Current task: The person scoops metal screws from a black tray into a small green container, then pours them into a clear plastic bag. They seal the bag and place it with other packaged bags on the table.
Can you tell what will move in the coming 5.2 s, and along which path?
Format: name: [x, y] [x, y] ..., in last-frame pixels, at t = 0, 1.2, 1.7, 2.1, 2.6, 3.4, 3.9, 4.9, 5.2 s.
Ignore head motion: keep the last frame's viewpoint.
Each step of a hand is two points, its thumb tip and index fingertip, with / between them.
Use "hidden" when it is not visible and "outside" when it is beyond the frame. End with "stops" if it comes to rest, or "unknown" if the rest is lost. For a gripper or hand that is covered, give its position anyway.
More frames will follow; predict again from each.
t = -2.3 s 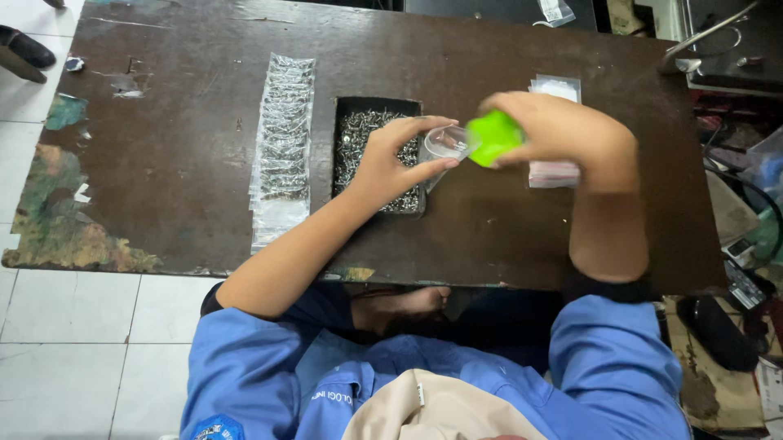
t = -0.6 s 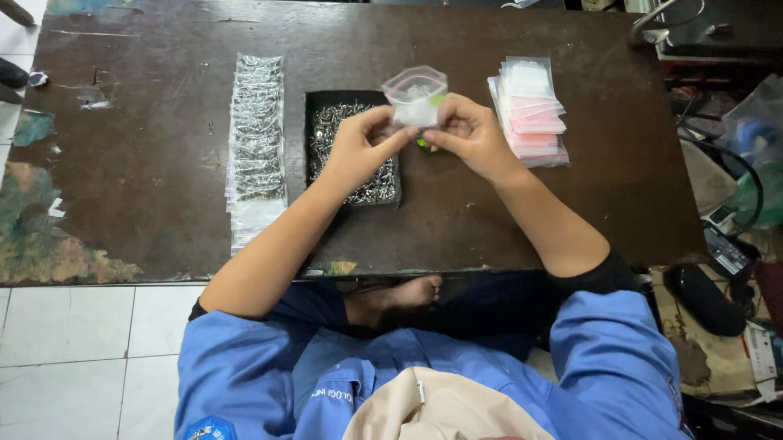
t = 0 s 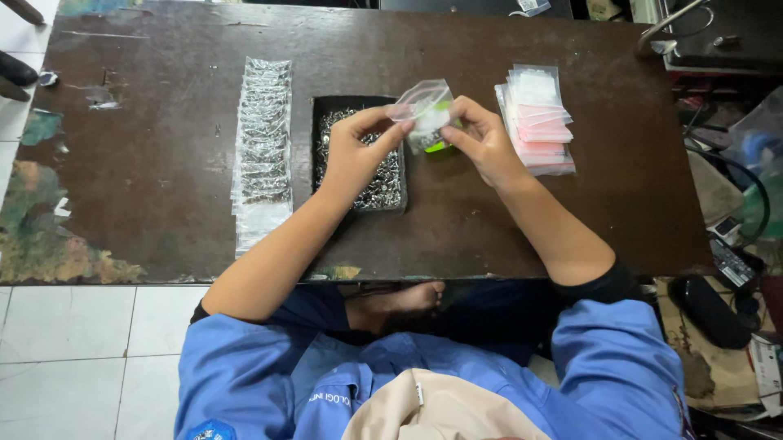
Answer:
clear zip bag with white label: [426, 116] [443, 113] [441, 107] [446, 114] [438, 118] [436, 130] [434, 138] [436, 151] [434, 153]
left hand: [413, 127]/[408, 113] [428, 148]/[425, 133] [423, 143]/[421, 123] [420, 144]/[416, 126] [423, 143]/[421, 135] [426, 144]/[424, 136] [426, 143]/[423, 133] [430, 150]/[425, 151] [429, 151]/[421, 157]
right hand: [442, 128]/[444, 127] [438, 135]/[440, 121] [428, 148]/[433, 115] [427, 147]/[434, 122] [432, 138]/[437, 131] [432, 142]/[436, 130] [435, 139]/[435, 130] [439, 146]/[444, 144] [435, 152]/[440, 142]

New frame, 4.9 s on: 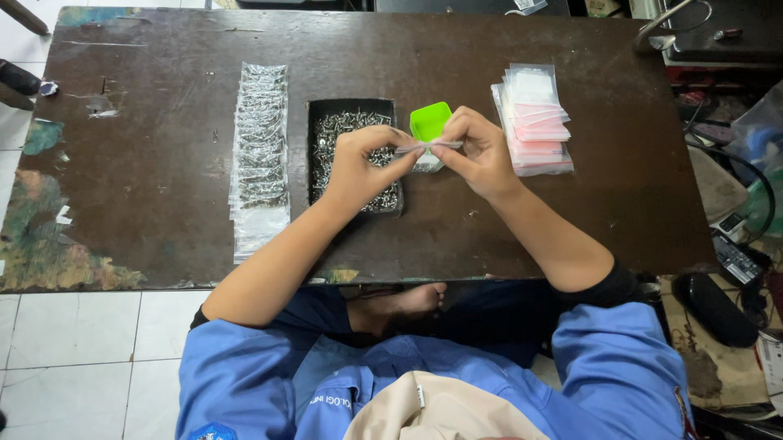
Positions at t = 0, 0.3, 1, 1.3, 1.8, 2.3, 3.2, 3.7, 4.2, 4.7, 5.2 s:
clear zip bag with white label: [427, 153] [426, 154] [431, 155] [430, 155] [436, 171] [425, 149] [419, 143] [422, 151] [426, 164] stops
left hand: [421, 152]/[415, 153] [420, 153]/[412, 159] [427, 167]/[438, 158] [420, 154]/[431, 164] [425, 173]/[409, 185] [412, 153]/[409, 160] [409, 142]/[402, 156] [415, 149]/[408, 157] [423, 166]/[413, 170] stops
right hand: [431, 148]/[435, 145] [427, 153]/[431, 143] [444, 139]/[453, 142] [434, 142]/[435, 130] [422, 163]/[410, 151] [430, 151]/[425, 131] [436, 136]/[445, 140] [425, 147]/[431, 123] [427, 150]/[420, 149] [431, 148]/[427, 142] [432, 152]/[433, 149]

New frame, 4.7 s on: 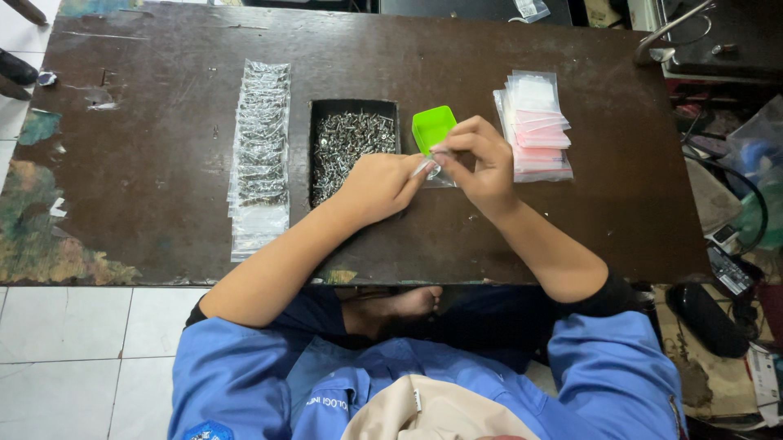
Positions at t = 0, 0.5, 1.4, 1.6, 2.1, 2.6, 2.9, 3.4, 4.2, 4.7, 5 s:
clear zip bag with white label: [434, 170] [433, 171] [435, 123] [431, 115] [432, 121] [444, 117] [437, 151] [384, 213] [257, 247] [254, 243] [244, 250]
left hand: [427, 169]/[417, 176] [426, 173]/[417, 177] [415, 141]/[414, 142] [411, 137]/[411, 138] [414, 133]/[419, 132] [438, 172]/[422, 131] [421, 209]/[412, 172] [388, 237]/[389, 233] [221, 240]/[236, 231] [237, 226]/[225, 232] [214, 243]/[222, 232]
right hand: [436, 152]/[432, 146] [437, 156]/[438, 153] [444, 138]/[455, 112] [442, 134]/[446, 131] [440, 136]/[442, 141] [444, 141]/[452, 144] [445, 168]/[451, 169] [413, 238]/[429, 186] [269, 224]/[265, 221] [285, 226]/[275, 225] [279, 242]/[256, 233]

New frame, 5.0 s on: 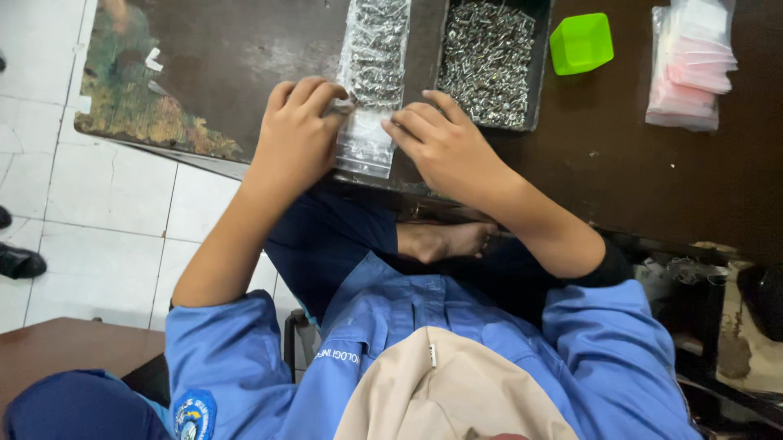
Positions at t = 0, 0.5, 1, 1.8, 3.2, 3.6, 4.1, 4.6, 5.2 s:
small green container: [581, 44] [581, 44] [582, 49] [594, 69] stops
handful of metal screws: hidden hidden hidden [479, 66] [517, 56] [508, 73] [528, 79] [525, 84] [521, 88]
left hand: [333, 128]/[342, 118] [401, 107]/[415, 64] [403, 91]/[407, 35] [413, 107]/[422, 59] [502, 36]/[519, 16] [489, 58]/[507, 30] [514, 63]/[533, 23] [506, 64]/[531, 34] [503, 66]/[526, 37]
right hand: [410, 139]/[386, 124] [536, 94]/[510, 86] [588, 48]/outside [491, 101]/[478, 69] [573, 38]/[539, 35] [573, 36]/[539, 39] [613, 24]/[611, 4] [557, 56]/[550, 65] [547, 80]/[542, 80]

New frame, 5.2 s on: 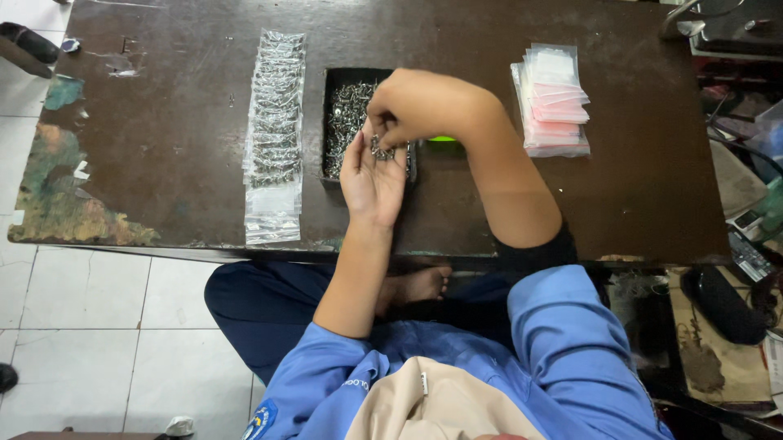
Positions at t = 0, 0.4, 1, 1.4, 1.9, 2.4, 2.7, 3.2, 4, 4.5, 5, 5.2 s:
right hand: [393, 140]/[390, 140] [457, 84]/[452, 85] [455, 73]/[449, 76] [400, 129]/[384, 136] [400, 125]/[388, 137] [398, 116]/[386, 129] [405, 113]/[397, 119] [447, 96]/[456, 93] [439, 99]/[439, 99] [409, 128]/[373, 141] [439, 93]/[439, 95] [448, 89]/[448, 86]

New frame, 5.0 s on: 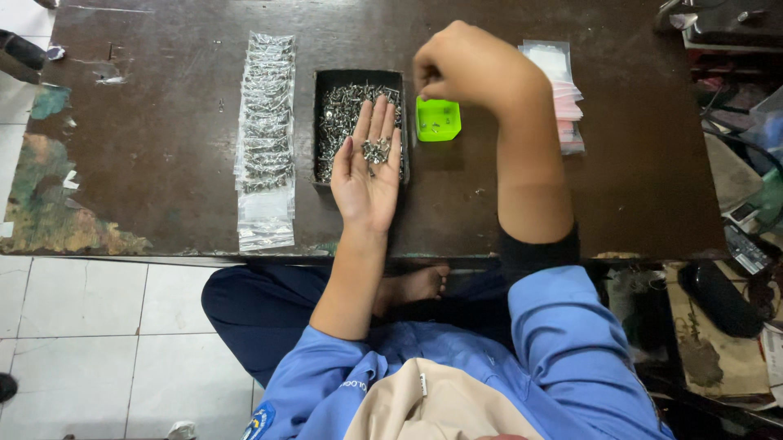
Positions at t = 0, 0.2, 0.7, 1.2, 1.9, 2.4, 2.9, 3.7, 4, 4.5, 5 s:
handful of metal screws: [376, 150] [376, 151] [373, 151] [375, 151] [357, 149] [363, 151] [371, 155] [373, 153] stops
left hand: [351, 138]/[369, 103] [351, 138]/[368, 102] [346, 138]/[364, 106] [349, 138]/[368, 103] [334, 147]/[343, 143] [333, 143]/[349, 132] [337, 146]/[355, 124] [337, 139]/[361, 114] [345, 138]/[368, 104] stops
right hand: [430, 93]/[429, 95] [439, 89]/[439, 86] [398, 125]/[404, 133] [456, 78]/[452, 79] [370, 170]/[353, 141] [372, 169]/[361, 149] [367, 152]/[368, 146] [369, 148]/[367, 146] [432, 94]/[425, 94] [461, 80]/[456, 84] [454, 80]/[444, 76]

